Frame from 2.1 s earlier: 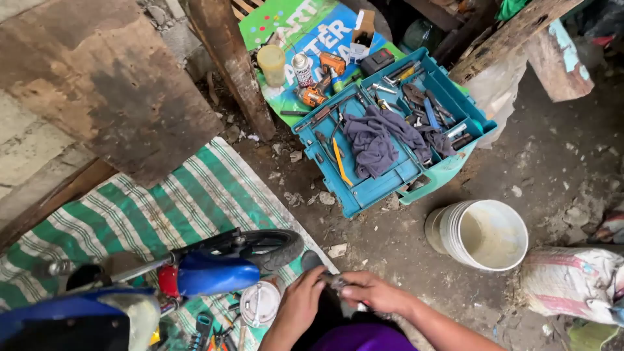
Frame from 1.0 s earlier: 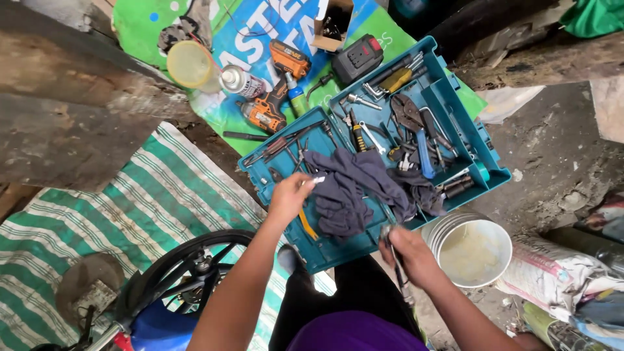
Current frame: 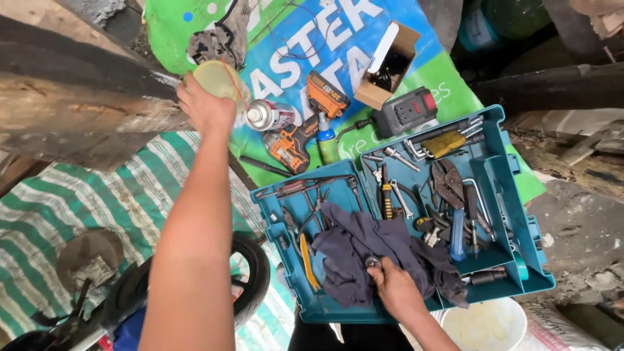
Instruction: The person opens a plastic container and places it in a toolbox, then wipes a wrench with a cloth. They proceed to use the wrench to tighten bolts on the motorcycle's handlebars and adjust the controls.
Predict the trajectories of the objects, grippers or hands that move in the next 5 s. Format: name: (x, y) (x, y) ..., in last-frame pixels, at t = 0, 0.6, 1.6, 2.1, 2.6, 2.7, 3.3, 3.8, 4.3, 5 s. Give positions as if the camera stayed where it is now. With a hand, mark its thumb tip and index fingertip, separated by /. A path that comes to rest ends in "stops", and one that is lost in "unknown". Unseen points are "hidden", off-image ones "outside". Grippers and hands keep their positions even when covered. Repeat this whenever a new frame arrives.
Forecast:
long chrome ratchet torque wrench: (398, 283) (403, 270) (411, 273) stops
translucent yellowish plastic container: (222, 88) (219, 117) (399, 238) (387, 245) (386, 243) (386, 243) (382, 243) (375, 244) (357, 243) (372, 248)
round yellowish plastic lid: (215, 82) (214, 113) (392, 237) (351, 224) (336, 211) stops
left hand: (225, 100)/(188, 75) (242, 135)/(203, 92) (431, 270)/(402, 216) (359, 217)/(351, 187) (321, 195)/(314, 187) (327, 197)/(314, 186) (391, 239)/(388, 235) (378, 243)/(376, 243) (384, 247)/(382, 245) (344, 242)/(350, 227)
right hand: (371, 269)/(381, 277) (368, 246)/(382, 243) (387, 257)/(421, 233) (378, 262)/(416, 232) (377, 255)/(411, 225) (378, 254)/(410, 224) (378, 254)/(407, 223) (377, 254)/(399, 226) (363, 256)/(376, 227) (375, 258)/(393, 230)

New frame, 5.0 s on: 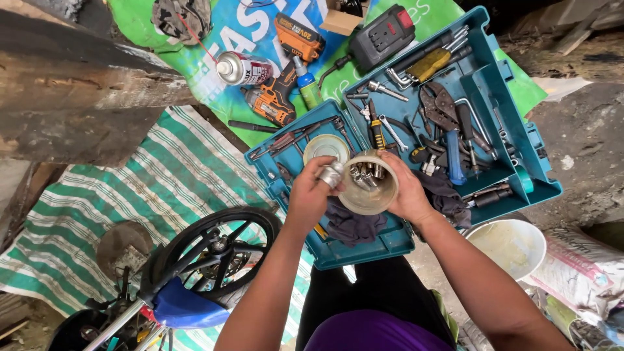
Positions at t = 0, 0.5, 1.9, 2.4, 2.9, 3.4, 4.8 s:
translucent yellowish plastic container: (368, 183) (377, 179) (431, 195) (401, 253) (352, 312) (306, 273) (202, 85)
round yellowish plastic lid: (326, 153) (326, 153) (330, 157) (370, 249) (335, 319) (297, 277) (191, 82)
purple-grey cloth: (355, 222) (355, 222) (355, 222) (355, 222) (355, 222) (355, 222) (487, 209)
large chrome socket: (331, 175) (314, 189) hidden hidden hidden hidden hidden
left hand: (330, 174)/(335, 159) (317, 200)/(316, 174) (322, 165)/(314, 160) (403, 269)/(400, 255) (372, 336)/(367, 268) (317, 300)/(309, 242) (311, 184)/(289, 170)
right hand: (369, 189)/(381, 157) (371, 189)/(389, 149) (425, 221)/(454, 166) (405, 272)/(428, 220) (365, 311)/(369, 258) (328, 291)/(318, 232) (478, 240)/(467, 205)

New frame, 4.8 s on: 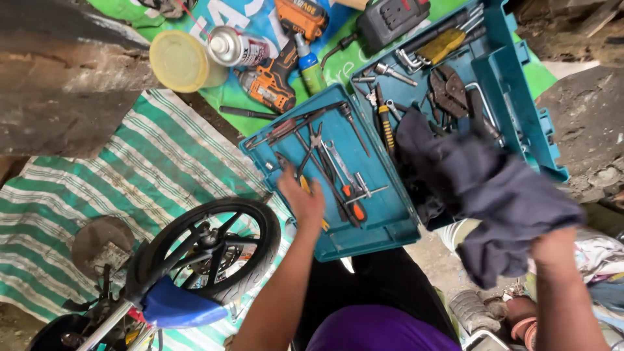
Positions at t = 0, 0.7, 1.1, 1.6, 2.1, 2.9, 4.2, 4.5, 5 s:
long chrome ratchet torque wrench: hidden hidden (481, 280) (413, 286) (409, 300) (397, 222) stops
purple-grey cloth: (507, 205) (511, 253) (442, 251) (367, 301) (367, 302) (370, 213) (356, 209) stops
dark grey cloth: (424, 166) (424, 166) (424, 166) (424, 166) (424, 166) (424, 166) (368, 243) (375, 220) (363, 219)
small chrome T-handle socket wrench: (365, 189) (365, 181) (343, 205) (350, 164) stops
blue-handled tool: (463, 146) (463, 146) (463, 146) (463, 146) (463, 146) (463, 146) (463, 146) (458, 135) (438, 169)
left hand: (314, 179)/(290, 164) (368, 193)/(361, 183) (329, 210)/(331, 194) (344, 177)/(341, 160) (393, 252)/(391, 238) (366, 233)/(367, 194) (366, 213)/(362, 227) (390, 231)/(373, 196) (381, 217)/(379, 187)
right hand: (493, 235)/(483, 200) (529, 285)/(533, 262) (470, 276)/(466, 255) (385, 295)/(376, 284) (385, 317)/(388, 292) (381, 216)/(382, 197) (388, 244)/(390, 237) (426, 166)/(458, 139) (423, 181)/(423, 177)

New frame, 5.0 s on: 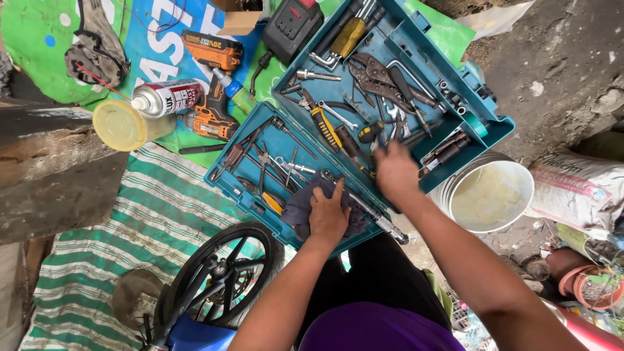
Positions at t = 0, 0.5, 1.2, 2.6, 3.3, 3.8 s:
dark grey cloth: (331, 213) (331, 212) (331, 212) (326, 206) (394, 224) (397, 235)
blue-handled tool: (387, 148) (381, 183) stops
rusty locking pliers: (376, 80) (376, 80) (371, 107) (385, 97) stops
left hand: (347, 207)/(339, 179) (349, 204)/(340, 177) (349, 205)/(342, 178) (363, 209)/(354, 197) (384, 238)/(383, 207) (354, 231)/(352, 217)
right hand: (380, 161)/(380, 157) (407, 134)/(417, 113) (382, 139)/(399, 117) (381, 169)/(386, 153) (405, 222)/(401, 209) (388, 253)/(398, 228)

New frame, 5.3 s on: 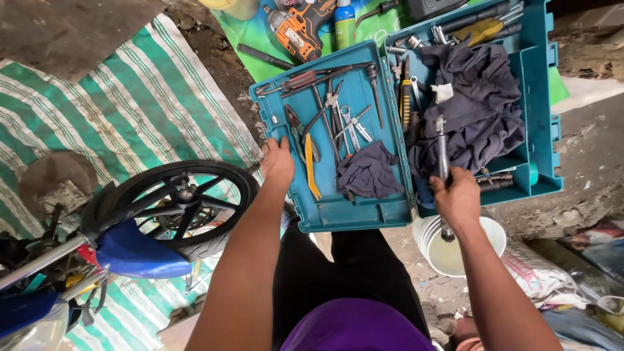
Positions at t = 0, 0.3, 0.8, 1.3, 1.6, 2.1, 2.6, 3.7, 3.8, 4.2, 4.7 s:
long chrome ratchet torque wrench: (444, 175) (438, 161) (417, 168) stops
black deep socket: hidden hidden (290, 251) outside outside outside outside outside outside outside outside
left hand: (286, 157)/(284, 139) (280, 154)/(279, 144) (299, 273)/(282, 245) outside outside outside outside outside outside outside outside
right hand: (433, 179)/(444, 176) (438, 171)/(450, 161) (347, 255)/(345, 238) outside outside outside outside outside outside outside outside

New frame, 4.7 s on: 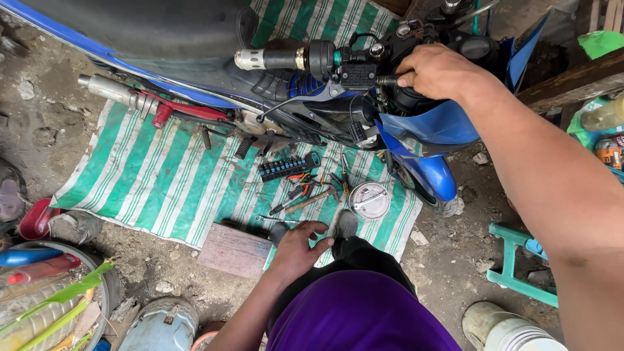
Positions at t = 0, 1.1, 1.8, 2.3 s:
black deep socket: (388, 80) hidden (348, 263) (437, 275)
left hand: (331, 240)/(326, 232) (272, 243)/(276, 240) (357, 266)/(351, 265) (443, 261)/(431, 285)

